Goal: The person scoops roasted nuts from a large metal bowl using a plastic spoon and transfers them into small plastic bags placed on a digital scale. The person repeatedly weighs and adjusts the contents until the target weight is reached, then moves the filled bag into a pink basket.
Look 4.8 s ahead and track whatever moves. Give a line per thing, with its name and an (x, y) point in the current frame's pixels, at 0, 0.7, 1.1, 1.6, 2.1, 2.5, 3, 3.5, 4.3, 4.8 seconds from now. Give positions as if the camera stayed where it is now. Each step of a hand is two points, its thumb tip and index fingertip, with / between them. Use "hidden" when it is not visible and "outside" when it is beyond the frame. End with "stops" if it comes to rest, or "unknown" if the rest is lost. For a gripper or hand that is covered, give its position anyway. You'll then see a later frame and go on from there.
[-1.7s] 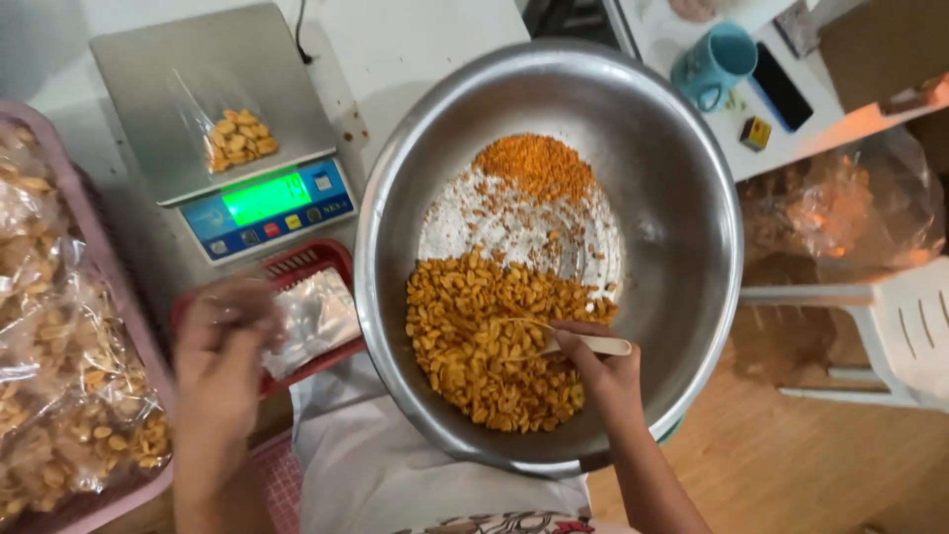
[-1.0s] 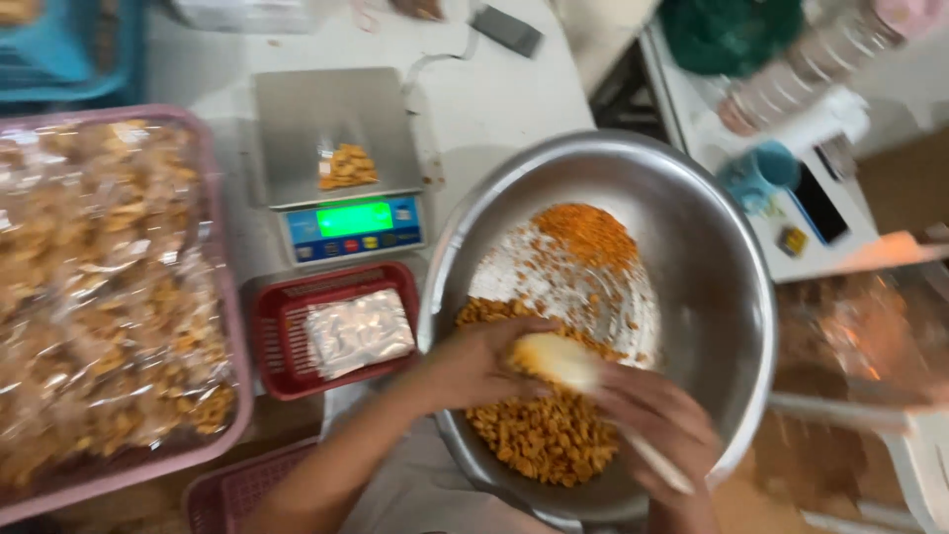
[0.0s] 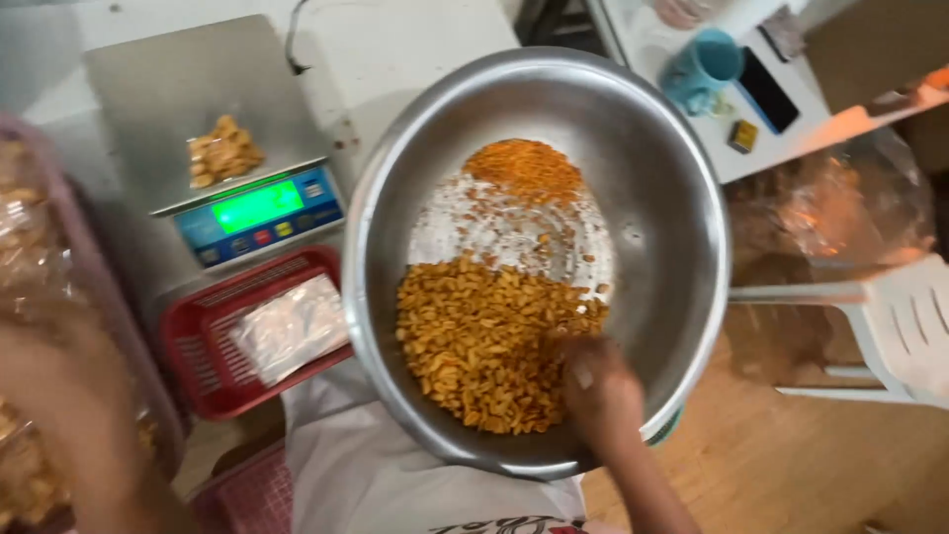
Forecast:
cream plastic spoon: (654, 288) (632, 274) (614, 307) (547, 356) (539, 378) (536, 341) (589, 342) (610, 324) (503, 317) (577, 320)
small clear bag of nuts: (221, 148) (221, 148) (221, 148) (221, 148) (221, 148) (221, 148) (221, 148) (79, 87) (479, 386) (226, 138)
small clear bag of nuts: hidden hidden (261, 328) (288, 354) (463, 390) (442, 365) (469, 358) (216, 154) (216, 154) (158, 167)
left hand: (85, 271)/(93, 299) (290, 329)/(259, 304) (261, 324)/(251, 324) (314, 342)/(313, 340) (472, 382)/(486, 330) (464, 390)/(464, 356) (475, 346)/(493, 331) (83, 85)/(29, 73) (473, 349)/(494, 349) (194, 122)/(160, 111)
right hand: (572, 365)/(566, 347) (627, 289)/(629, 267) (622, 327)/(618, 304) (557, 348)/(545, 340) (546, 387)/(533, 365) (548, 335)/(542, 324) (600, 346)/(596, 335) (628, 345)/(626, 312) (515, 313)/(505, 298) (588, 313)/(581, 306)

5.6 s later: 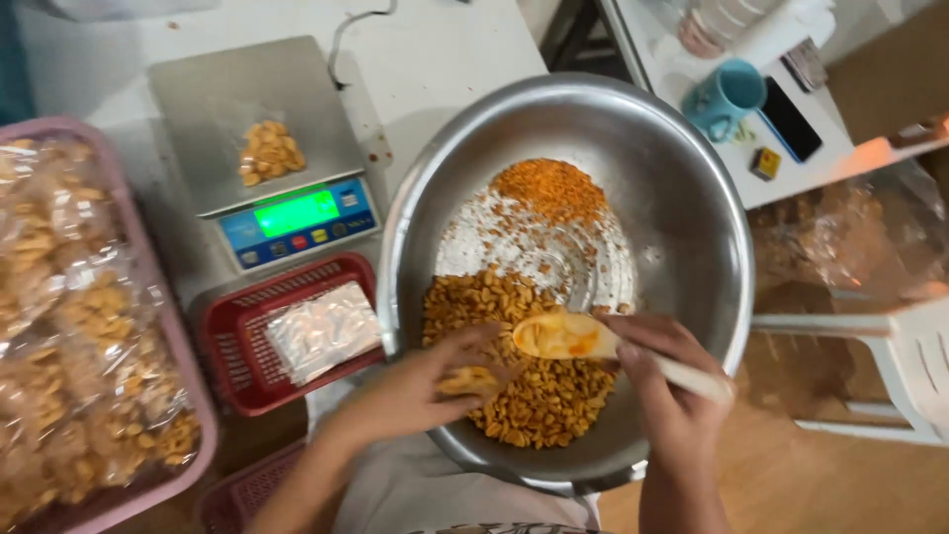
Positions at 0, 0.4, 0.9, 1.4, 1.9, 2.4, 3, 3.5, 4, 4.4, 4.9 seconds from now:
cream plastic spoon: (611, 346) (657, 342) (678, 325) (673, 332) (565, 370) (570, 332) (631, 322) (700, 303) (671, 324) (625, 367) (567, 366)
small clear bag of nuts: (268, 147) (268, 147) (65, 117) hidden hidden hidden hidden hidden hidden hidden hidden
small clear bag of nuts: (467, 378) (454, 317) (287, 149) (287, 149) (287, 149) (287, 149) (287, 149) (231, 142) hidden hidden hidden
small clear bag of nuts: hidden hidden hidden hidden (293, 317) (463, 376) (498, 341) (274, 134) (274, 144) stops
left hand: (481, 405)/(493, 325) (441, 281)/(450, 290) (35, 106)/outside (252, 270)/(230, 269) (290, 316)/(275, 314) (465, 380)/(474, 380) (515, 336)/(524, 299) (231, 95)/(234, 98) (7, 266)/outside (311, 312)/(296, 293) (256, 311)/(246, 304)
right hand: (616, 343)/(609, 324) (664, 348)/(669, 329) (693, 334)/(685, 310) (675, 353)/(673, 324) (572, 363)/(560, 354) (583, 324)/(571, 318) (645, 393)/(644, 351) (724, 321)/(730, 286) (680, 329)/(675, 305) (627, 375)/(629, 366) (572, 358)/(559, 351)

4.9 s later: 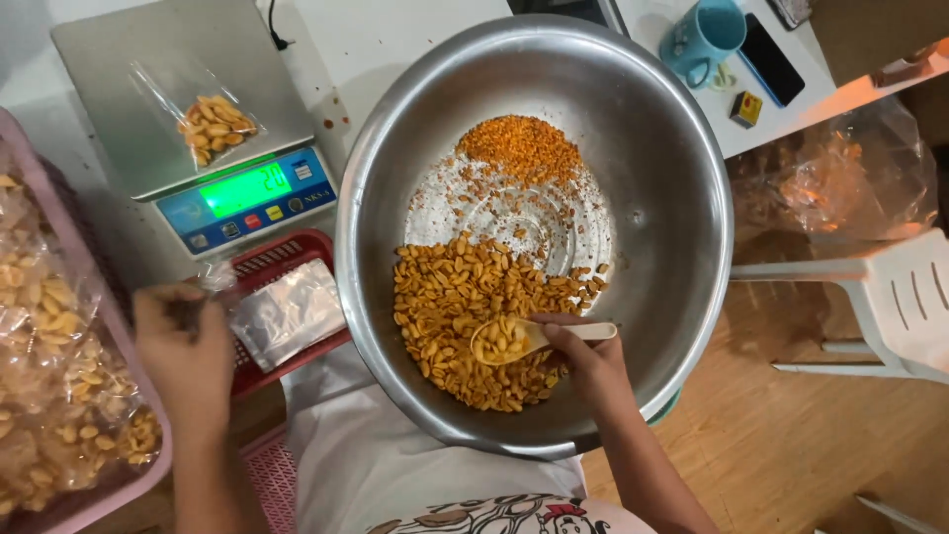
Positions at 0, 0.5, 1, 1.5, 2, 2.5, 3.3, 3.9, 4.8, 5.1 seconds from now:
cream plastic spoon: (540, 337) (555, 299) (602, 298) (670, 297) (589, 293) (509, 293) (567, 300) (529, 306) (678, 292) (635, 303)
small clear bag of nuts: (208, 123) (208, 123) (208, 123) (100, 71) (400, 300) (500, 363) (219, 114) (211, 116) (174, 97) outside
small clear bag of nuts: (212, 282) (441, 353) (471, 306) (196, 120) (196, 120) (196, 120) (144, 123) (286, 276) (225, 107) (225, 107)
left hand: (205, 302)/(192, 296) (450, 369)/(457, 362) (487, 307)/(503, 266) (97, 55)/(79, 41) (404, 289)/(408, 245) (483, 318)/(513, 320) (156, 79)/(147, 86) (278, 254)/(277, 238) (181, 61)/(159, 57) outside
right hand: (545, 328)/(531, 321) (565, 296)/(553, 279) (618, 346)/(612, 323) (685, 315)/(690, 281) (598, 300)/(603, 276) (516, 288)/(506, 274) (574, 293)/(566, 282) (534, 299)/(525, 286) (693, 298)/(682, 269) unknown

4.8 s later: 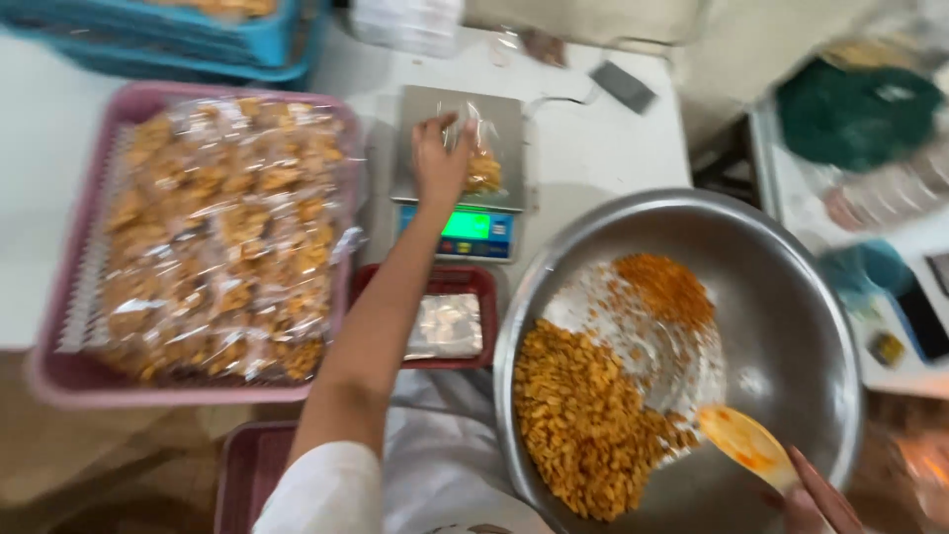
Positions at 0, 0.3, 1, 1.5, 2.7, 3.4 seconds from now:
cream plastic spoon: (780, 472) (734, 461) (631, 437) (643, 425) (787, 473) (709, 412)
small clear bag of nuts: (442, 145) (285, 128) hidden hidden hidden hidden
small clear bag of nuts: (480, 163) (480, 163) (480, 163) (480, 163) (440, 130) hidden
small clear bag of nuts: hidden hidden hidden (445, 289) (477, 157) (475, 163)
left hand: (467, 129)/(452, 121) (280, 123)/(259, 98) (422, 317)/(411, 289) (446, 313)/(459, 293) (459, 113)/(452, 112) (278, 217)/(253, 194)

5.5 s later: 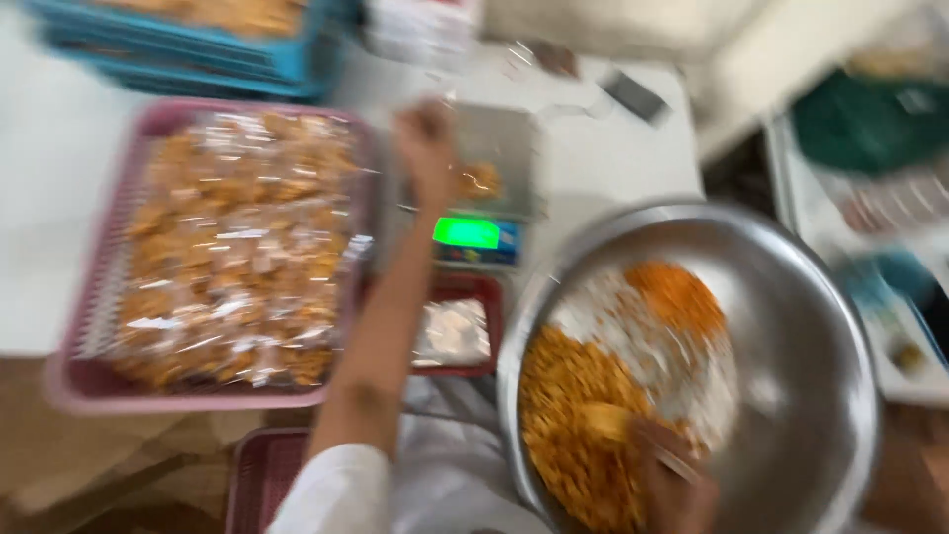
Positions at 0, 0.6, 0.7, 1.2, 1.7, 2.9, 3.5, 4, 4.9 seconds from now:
cream plastic spoon: (635, 438) (685, 436) (701, 445) (729, 433) (634, 437) (772, 477) (742, 460) (651, 404) (683, 441)
small clear bag of nuts: (433, 133) (538, 385) (565, 426) (563, 370) (427, 116) (473, 172) (493, 186) (493, 186) (433, 168)
small clear bag of nuts: (474, 178) (474, 178) (474, 178) (474, 178) (474, 178) (435, 154) (580, 364) (608, 468) (477, 179)
left hand: (404, 120)/(415, 106) (541, 414)/(567, 387) (553, 452)/(588, 395) (549, 332)/(552, 353) (424, 111)/(385, 99) (458, 141)/(448, 141) (586, 353)/(603, 327) (621, 435)/(640, 451) (455, 144)/(451, 143)
right hand: (646, 440)/(649, 429) (690, 438)/(689, 418) (707, 444)/(711, 421) (733, 429)/(738, 415) (640, 436)/(636, 421) (781, 486)/(785, 459) (752, 461)/(758, 440) (660, 407)/(656, 390) (692, 437)/(685, 424)

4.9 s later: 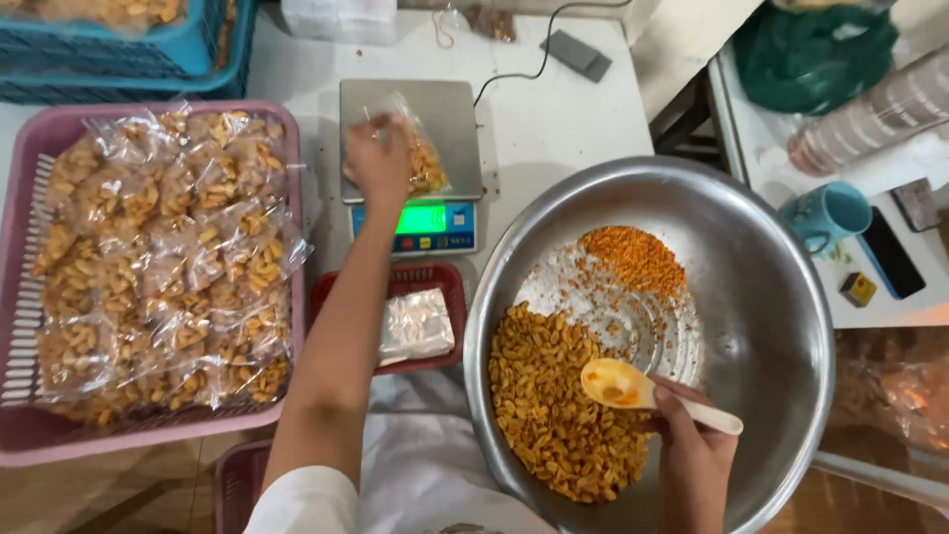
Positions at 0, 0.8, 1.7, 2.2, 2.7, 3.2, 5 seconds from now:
cream plastic spoon: (652, 396) (657, 390) (761, 415) (665, 363) (591, 414) (608, 402) (752, 383)
small clear bag of nuts: (371, 151) (563, 390) (416, 159) (416, 159) (416, 159) (416, 159) hidden
small clear bag of nuts: (420, 157) (433, 170) (377, 111) (104, 270) hidden hidden hidden
small clear bag of nuts: hidden hidden hidden hidden (399, 302) (390, 302) (427, 154)
left hand: (391, 123)/(389, 122) (552, 428)/(581, 363) (370, 96)/(358, 93) (147, 265)/(125, 250) (401, 315)/(394, 296) (391, 308)/(394, 287) (88, 284)/(29, 279)
right hand: (660, 391)/(653, 379) (664, 405)/(674, 386) (773, 423)/(764, 394) (669, 379)/(674, 352) (596, 423)/(588, 401) (610, 396)/(611, 388) (746, 399)/(762, 366)

